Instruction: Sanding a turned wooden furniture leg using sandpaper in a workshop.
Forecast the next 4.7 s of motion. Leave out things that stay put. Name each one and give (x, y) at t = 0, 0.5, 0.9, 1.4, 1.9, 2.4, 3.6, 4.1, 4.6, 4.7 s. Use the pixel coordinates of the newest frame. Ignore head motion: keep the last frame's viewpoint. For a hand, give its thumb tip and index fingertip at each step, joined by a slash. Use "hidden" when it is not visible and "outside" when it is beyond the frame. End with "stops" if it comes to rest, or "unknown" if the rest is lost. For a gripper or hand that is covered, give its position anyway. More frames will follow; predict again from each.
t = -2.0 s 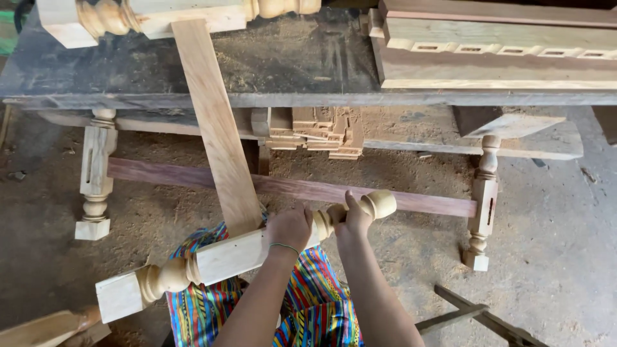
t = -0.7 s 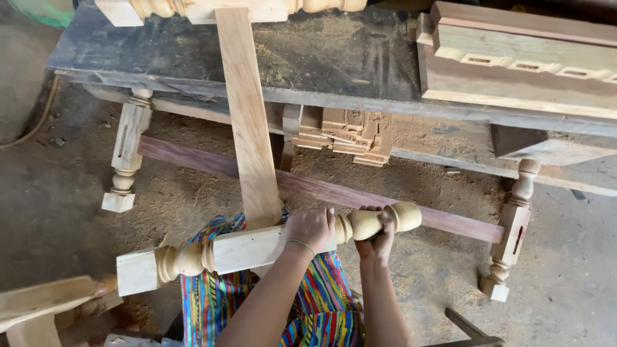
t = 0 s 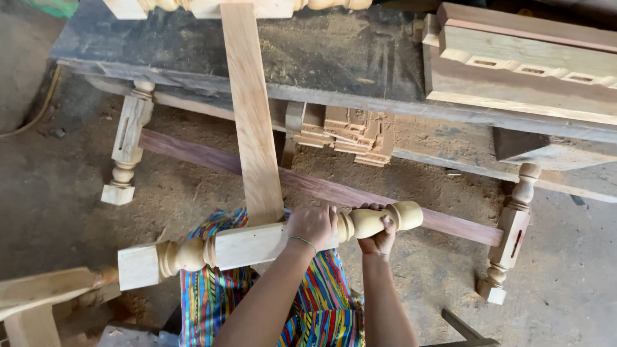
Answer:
small dark folded sandpaper: (378, 233) (375, 239) (375, 238) (375, 232) (376, 233) (377, 233) (376, 234) (379, 239) (386, 241) (418, 240)
right hand: (389, 216)/(387, 208) (394, 230)/(383, 226) (403, 227)/(383, 214) (384, 208)/(376, 207) (385, 220)/(382, 205) (385, 209)/(380, 211) (387, 216)/(381, 210) (400, 216)/(387, 206) (402, 232)/(396, 227) (412, 230)/(414, 220)

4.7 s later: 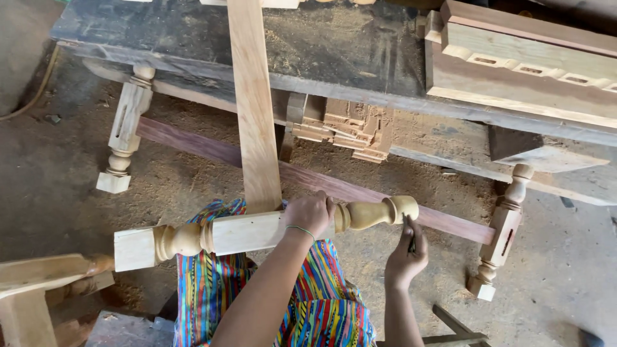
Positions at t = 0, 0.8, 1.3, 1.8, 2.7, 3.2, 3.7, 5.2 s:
small dark folded sandpaper: (411, 236) (364, 196) (355, 197) (349, 201) (356, 248) (360, 277) (367, 232) (365, 195)
right hand: (405, 226)/(407, 217) (354, 193)/(360, 196) (353, 199)/(359, 204) (349, 203)/(351, 206) (337, 209)/(341, 205) (368, 278)/(364, 271) (384, 217)/(379, 217) (363, 191)/(366, 196)

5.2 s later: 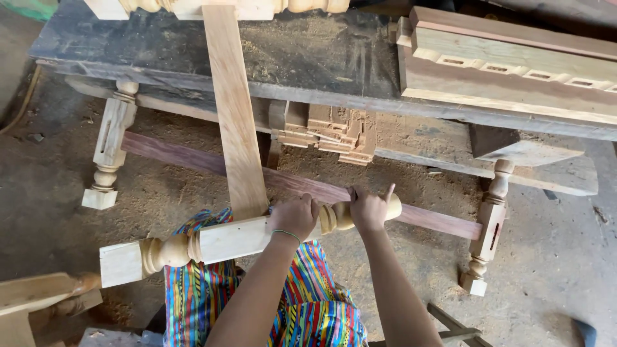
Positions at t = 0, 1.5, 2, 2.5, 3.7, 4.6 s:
small dark folded sandpaper: (352, 194) (357, 201) (363, 213) (369, 224) (372, 202) (359, 192)
left hand: (314, 203)/(305, 208) (335, 234)/(329, 212) (337, 234)/(333, 213) (334, 230)/(331, 212) stops
right hand: (350, 189)/(353, 194) (359, 204)/(358, 205) (362, 210)/(361, 203) (369, 229)/(369, 220) (362, 203)/(363, 198) (359, 194)/(361, 196)

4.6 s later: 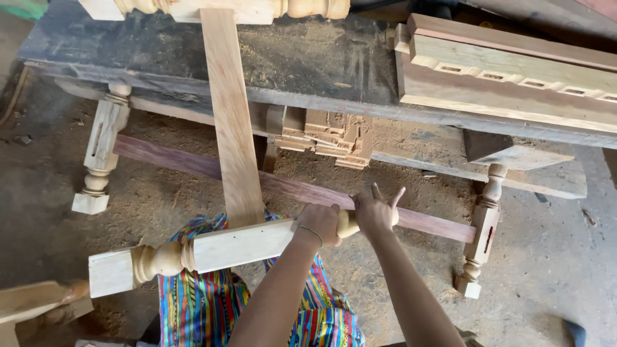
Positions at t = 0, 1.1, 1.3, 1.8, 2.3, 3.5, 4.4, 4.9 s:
pale wooden frame of two turned legs and a rail: (231, 119) (233, 117) (234, 117) (230, 117) (239, 118) (238, 115) (241, 126) (247, 119)
small dark folded sandpaper: (355, 199) (373, 215) (363, 198) (362, 199) (394, 246) (360, 209) (426, 248) (382, 263)
left hand: (332, 233)/(329, 216) (330, 236)/(329, 216) (330, 237)/(328, 216) (328, 242)/(326, 216) (329, 243)/(326, 218) (333, 245)/(328, 221) (356, 252)/(368, 217) (404, 234)/(382, 222)
right hand: (355, 200)/(357, 202) (369, 211)/(372, 208) (363, 201)/(366, 202) (365, 205)/(366, 201) (400, 251)/(397, 248) (360, 209)/(364, 211) (434, 249)/(428, 242) (404, 264)/(388, 259)

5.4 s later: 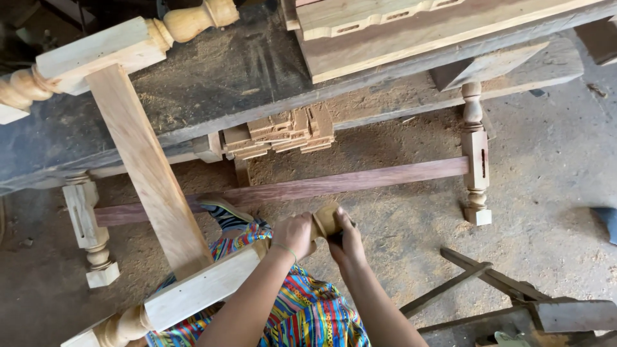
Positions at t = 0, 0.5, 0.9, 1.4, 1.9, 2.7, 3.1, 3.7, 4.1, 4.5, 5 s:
pale wooden frame of two turned legs and a rail: (149, 172) (148, 176) (147, 175) (146, 176) (145, 173) (128, 180) (137, 174) (137, 172) (137, 173) (139, 172) (134, 175)
small dark folded sandpaper: (338, 231) (341, 224) (343, 232) (341, 235) (334, 213) (314, 208) (327, 205) (330, 204) (315, 195) stops
left hand: (312, 241)/(305, 224) (313, 235)/(306, 221) (314, 235)/(305, 220) (316, 231)/(306, 218) (321, 234)/(309, 215) (263, 280)/(249, 242) (264, 274)/(257, 239) stops
right hand: (344, 213)/(336, 209) (348, 203)/(338, 205) (359, 220)/(348, 219) (364, 225)/(353, 227) (344, 218)/(351, 220) (319, 211)/(322, 212) (327, 211)/(332, 209) (330, 203)/(334, 201) (319, 201)/(322, 201) (319, 199)/(320, 199) (316, 204)/(319, 200)

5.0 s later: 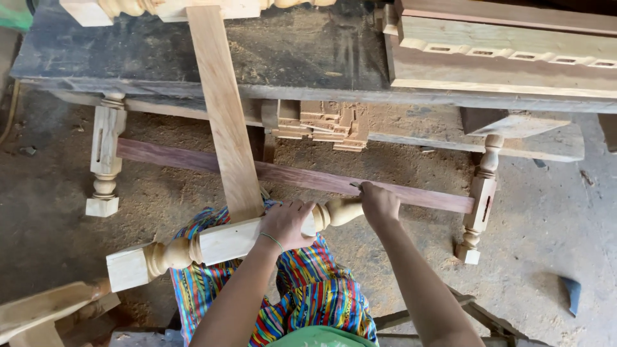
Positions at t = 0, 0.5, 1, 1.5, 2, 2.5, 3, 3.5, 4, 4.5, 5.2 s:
small dark folded sandpaper: (358, 187) (378, 226) (372, 216) (370, 208) (369, 220) (367, 202) (364, 220) (368, 222) (371, 223) (373, 219) (373, 214)
right hand: (361, 194)/(363, 191) (375, 225)/(378, 219) (370, 226)/(374, 212) (373, 220)/(374, 203) (367, 227)/(372, 214) (371, 209)/(373, 197) (363, 231)/(367, 221) (366, 221)/(372, 217) (373, 218)/(371, 224) (370, 215)/(374, 221) (367, 214)/(374, 219)

